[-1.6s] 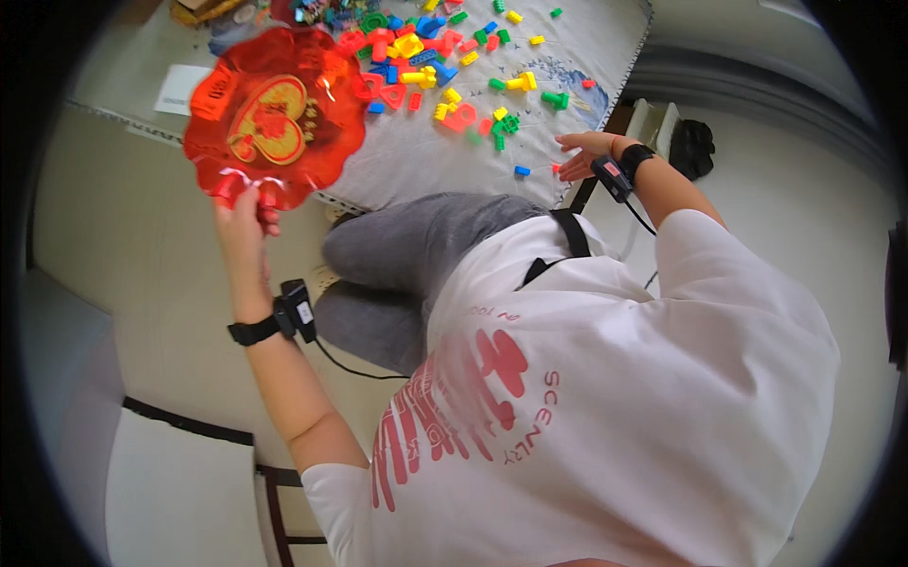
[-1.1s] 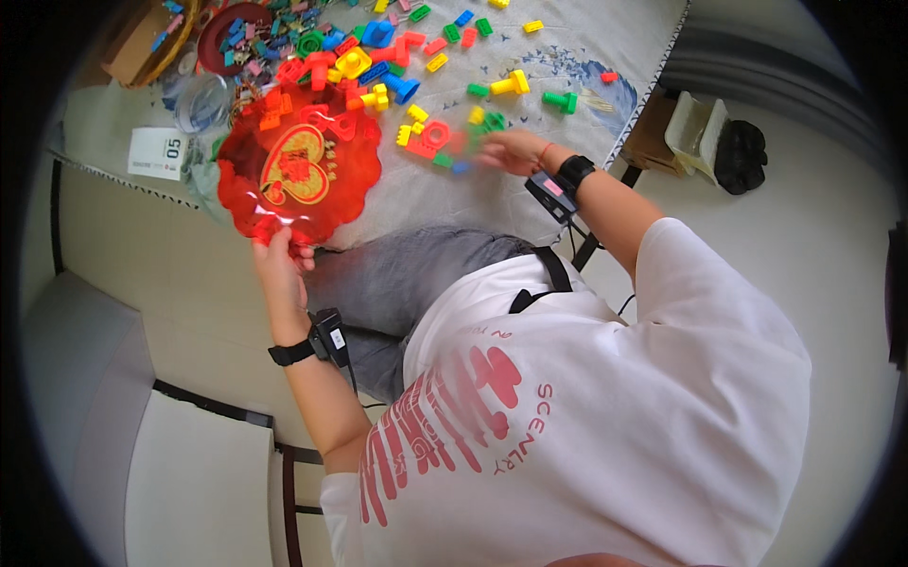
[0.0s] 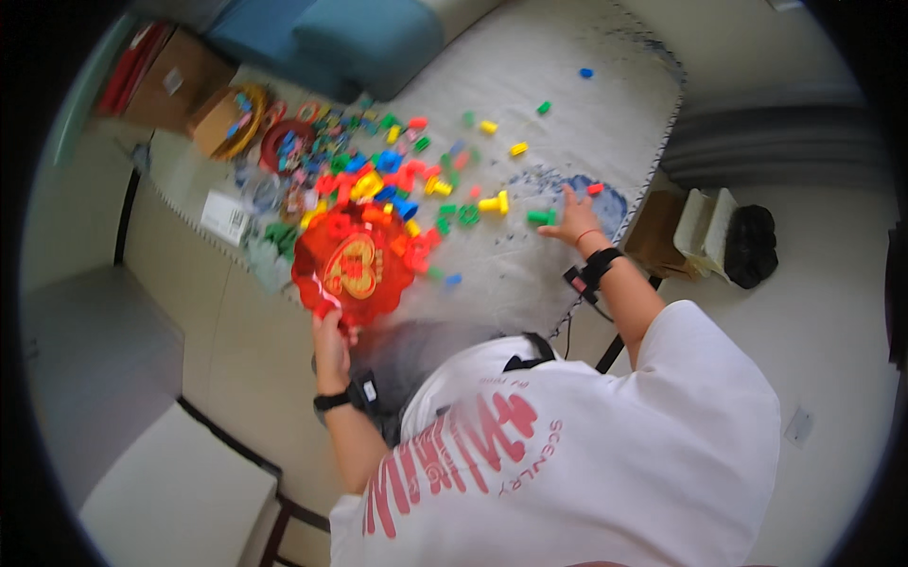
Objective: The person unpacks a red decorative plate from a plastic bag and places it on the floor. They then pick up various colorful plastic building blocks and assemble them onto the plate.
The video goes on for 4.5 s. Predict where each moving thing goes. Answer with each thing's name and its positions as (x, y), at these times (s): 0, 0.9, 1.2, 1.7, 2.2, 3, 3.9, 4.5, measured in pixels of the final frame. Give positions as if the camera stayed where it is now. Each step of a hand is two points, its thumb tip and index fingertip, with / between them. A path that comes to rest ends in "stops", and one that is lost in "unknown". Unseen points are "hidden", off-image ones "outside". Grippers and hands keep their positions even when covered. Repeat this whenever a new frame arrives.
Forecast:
red scalloped plate: (353, 265) (332, 292) (347, 311) (333, 327) (363, 268) (340, 268) stops
pile of colorful toy blocks: (390, 196) (390, 196) (379, 187) (382, 183) (392, 164) (396, 173) stops
small red brick: (594, 189) (594, 189) (594, 189) (594, 189) (594, 189) (559, 187) hidden hidden
left hand: (337, 309)/(335, 300) (320, 341)/(318, 331) (319, 348)/(320, 341) (309, 366)/(311, 359) (324, 301)/(322, 295) (373, 275)/(365, 256) (413, 235)/(406, 220) (415, 232)/(398, 223)
right hand: (541, 231)/(562, 189) (461, 264)/(464, 278) (402, 215)/(400, 218) (363, 254)/(345, 253) (394, 207)/(375, 202) (548, 183)/(563, 166) (572, 80)/(585, 69) (470, 149)/(474, 128)

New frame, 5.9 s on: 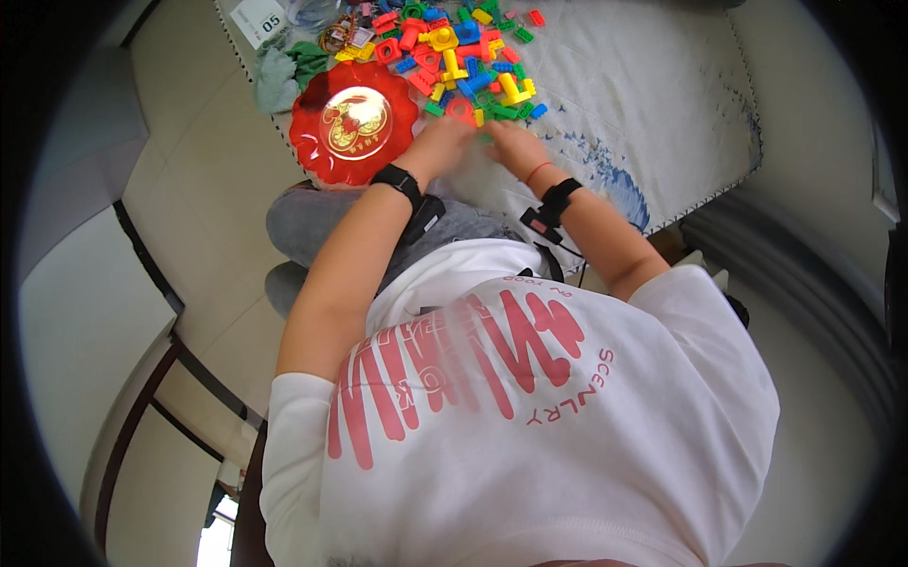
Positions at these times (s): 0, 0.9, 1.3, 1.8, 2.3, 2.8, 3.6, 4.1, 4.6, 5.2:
small red brick: hidden (442, 117) (374, 134) (371, 132) (363, 120) (350, 104) stops
small green brick: hidden hidden (381, 119) (380, 127) (372, 121) (342, 109) stops
small yellow brick: hidden hidden hidden hidden (437, 92) (437, 92) (383, 98) (373, 129) stops
left hand: (458, 146)/(473, 127) (429, 112)/(433, 100) (378, 141)/(362, 122) (371, 143)/(357, 130) (367, 122)/(354, 109) (435, 130)/(433, 118) (379, 103)/(385, 98) (369, 134)/(378, 128) (372, 139)/(382, 133) (367, 134)/(364, 126)
right hand: (489, 148)/(487, 135) (456, 109)/(447, 111) (384, 125)/(380, 128) (380, 134)/(380, 131) (395, 130)/(391, 127) (468, 128)/(467, 109) (396, 112)/(401, 95) (383, 143)/(389, 119) (392, 128)/(390, 118) (393, 131)/(392, 120)

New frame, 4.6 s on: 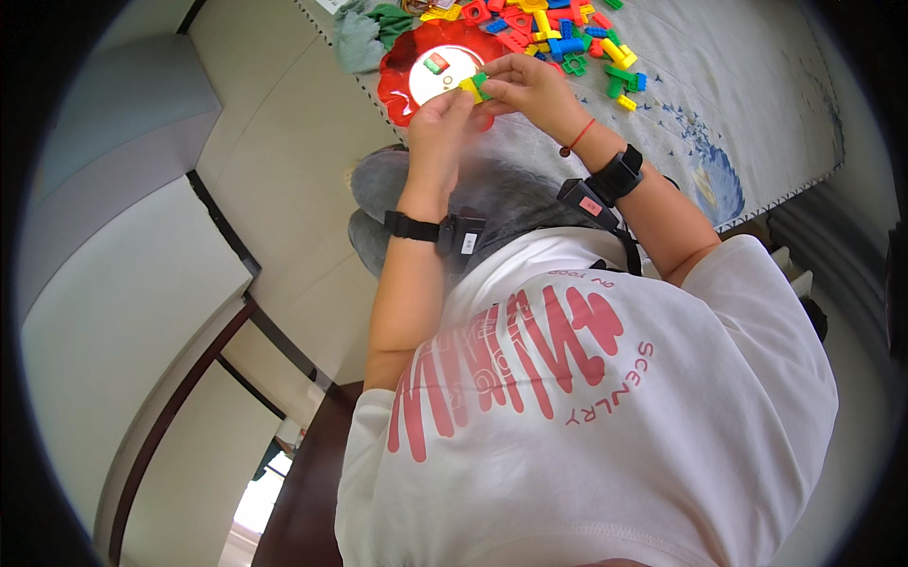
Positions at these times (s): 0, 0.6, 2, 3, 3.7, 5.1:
small yellow brick: (470, 88) (464, 88) (418, 103) stops
small green brick: (481, 84) (474, 86) (423, 96) stops
small green brick: hidden (524, 70) (530, 70) (471, 80) (475, 84) (455, 89)
small red brick: hidden hidden hidden (495, 86) (487, 82) (450, 96)
left hand: (468, 93)/(477, 89) (460, 92)/(456, 85) (495, 95)/(492, 86) (473, 88)/(471, 75) (474, 92)/(472, 80) (459, 94)/(450, 80)
right hand: (488, 83)/(485, 75) (488, 89)/(486, 80) (531, 80)/(544, 69) (498, 98)/(495, 80) (487, 86)/(491, 84) (494, 94)/(501, 80)

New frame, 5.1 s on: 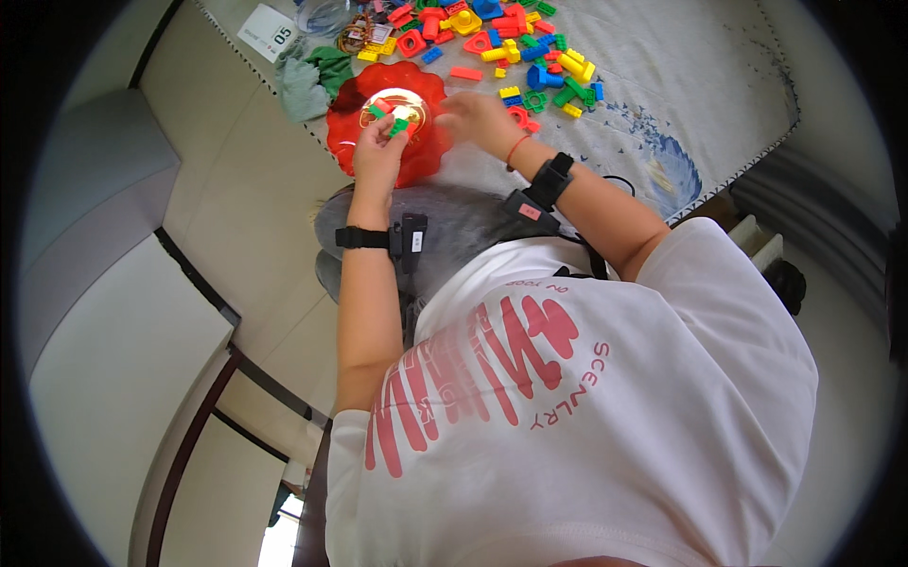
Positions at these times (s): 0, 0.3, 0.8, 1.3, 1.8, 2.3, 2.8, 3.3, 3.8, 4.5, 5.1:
small yellow brick: (509, 92) (489, 98) (457, 108) (431, 124) (419, 125) (411, 121) (396, 139) hidden hidden hidden hidden
small blue brick: (512, 101) (510, 101) (506, 101) (503, 101) (428, 118) (420, 116) (404, 135) (393, 157) stops
small blue brick: (431, 55) (431, 55) (431, 55) (431, 55) (431, 55) (431, 55) (431, 55) (431, 55) (431, 55) (390, 105) (400, 104)
left hand: (403, 130)/(393, 116) (429, 117)/(423, 104) (459, 117)/(456, 102) (440, 130)/(433, 121) (419, 130)/(415, 117) (411, 129)/(407, 116) (400, 145)/(395, 132) (389, 130)/(386, 117) (407, 118)/(405, 106) (384, 112)/(378, 109) (392, 116)/(396, 113)
right hand: (438, 124)/(443, 108) (501, 104)/(505, 86) (462, 116)/(454, 116) (501, 113)/(507, 97) (439, 121)/(436, 117) (426, 123)/(424, 115) (408, 142)/(411, 136) (443, 55)/(430, 41) (444, 58)/(436, 43) (418, 110)/(414, 103) (409, 104)/(410, 100)

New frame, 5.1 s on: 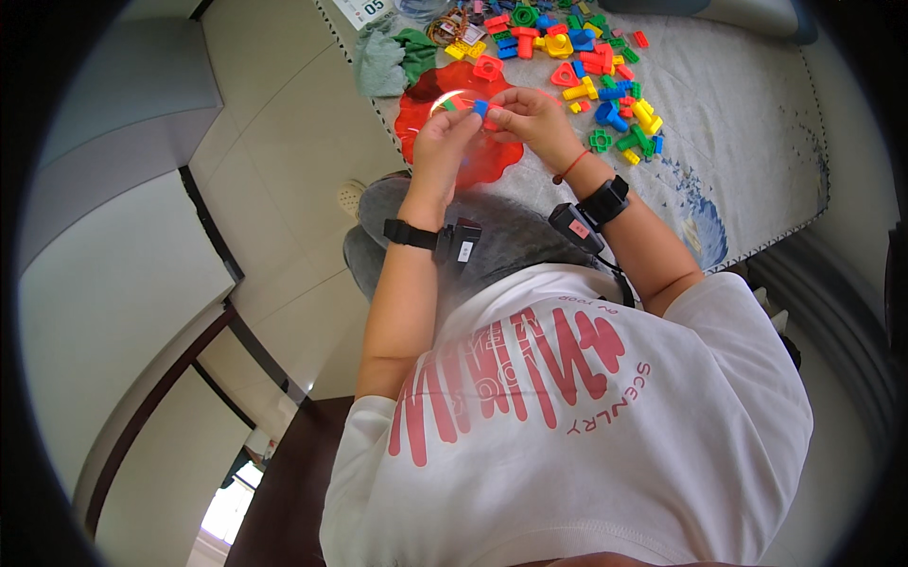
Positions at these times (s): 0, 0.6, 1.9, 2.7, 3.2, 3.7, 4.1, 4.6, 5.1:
small blue brick: (480, 108) (477, 112) (463, 147) hidden hidden hidden hidden hidden hidden
small red brick: (492, 115) (490, 111) (468, 141) (468, 141) hidden hidden hidden hidden hidden
long yellow brick: (454, 51) (454, 51) hidden hidden (526, 95) (499, 105) (494, 123) stops
long yellow brick: (475, 48) (475, 48) hidden (566, 75) (542, 90) (530, 108) (533, 108) (507, 126) (503, 133)
left hand: (474, 117)/(476, 115) (474, 121)/(471, 109) (445, 114)/(443, 102) (452, 139)/(430, 119) (499, 114)/(490, 90) (497, 112)/(491, 105) (494, 127)/(488, 115) (499, 128)/(489, 114) (494, 132)/(481, 119)
right hand: (492, 110)/(491, 107) (489, 115)/(491, 105) (471, 55)/(457, 53) (570, 88)/(561, 75) (547, 91)/(527, 83) (538, 111)/(520, 104) (521, 123)/(516, 104) (515, 127)/(508, 119) (506, 130)/(502, 124)

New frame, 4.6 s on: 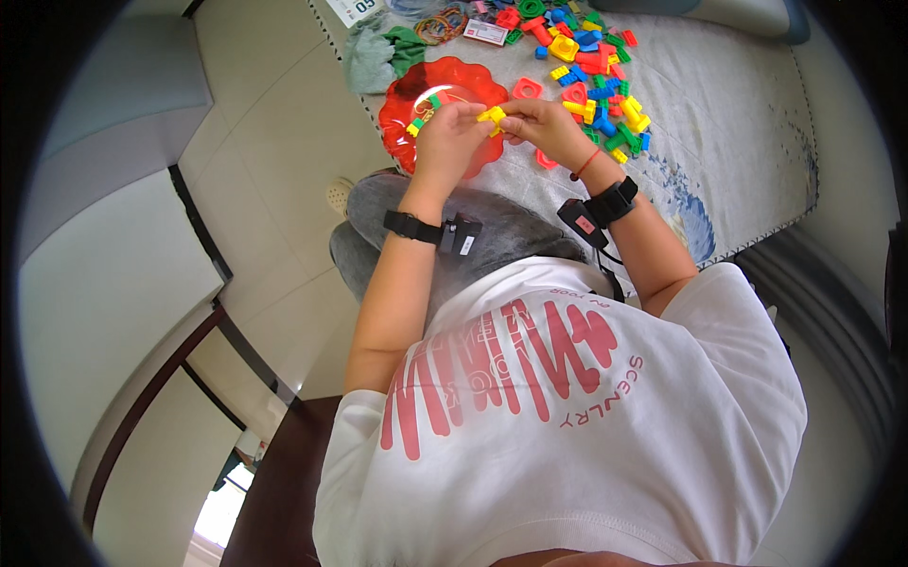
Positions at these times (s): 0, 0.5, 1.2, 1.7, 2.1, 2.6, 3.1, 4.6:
long yellow brick: (488, 115) (486, 119) (447, 113) (464, 105) stops
long yellow brick: (497, 123) (492, 130) (447, 120) (461, 111) stops
small green brick: hidden hidden hidden (517, 35) (486, 104) (480, 107) (486, 118) (426, 116)
small blue brick: (542, 52) (542, 52) hidden hidden (490, 123) (492, 119) (498, 126) (437, 120)
left hand: (488, 125)/(479, 111) (484, 128)/(470, 116) (451, 123)/(445, 105) (457, 120)/(453, 109) (471, 103)/(479, 92) (480, 114)/(478, 101) (484, 129)/(477, 114) (433, 118)/(423, 108)
right hand: (504, 123)/(497, 116) (495, 127)/(491, 121) (527, 59)/(527, 41) (516, 43)/(527, 37) (486, 108)/(491, 124) (496, 116)/(485, 110) (498, 125)/(493, 117) (498, 112)/(494, 106)

